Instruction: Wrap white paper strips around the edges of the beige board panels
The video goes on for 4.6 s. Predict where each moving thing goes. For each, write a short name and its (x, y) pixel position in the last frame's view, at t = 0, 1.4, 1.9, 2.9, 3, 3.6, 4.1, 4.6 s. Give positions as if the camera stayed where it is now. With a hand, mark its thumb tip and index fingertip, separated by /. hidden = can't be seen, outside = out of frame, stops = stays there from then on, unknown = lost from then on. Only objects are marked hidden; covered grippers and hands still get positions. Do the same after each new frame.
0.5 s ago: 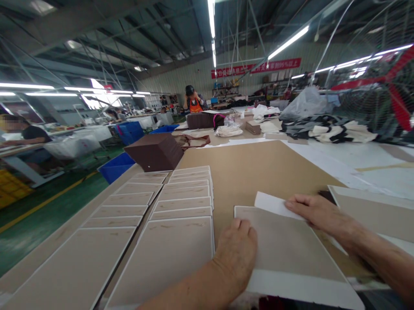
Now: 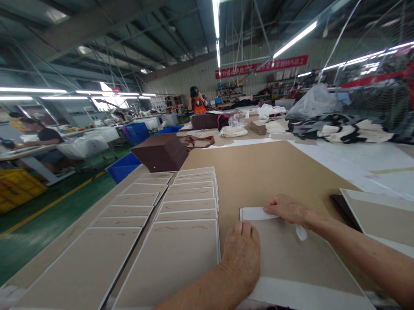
white paper strip: (264, 214) (275, 213) stops
right hand: (266, 210)/(273, 216) (299, 208)/(299, 208) (301, 215)/(303, 213) (304, 212)/(304, 214) (304, 212)/(305, 215) (302, 213)/(306, 216) (313, 206)/(315, 211) (273, 247)/(271, 217)

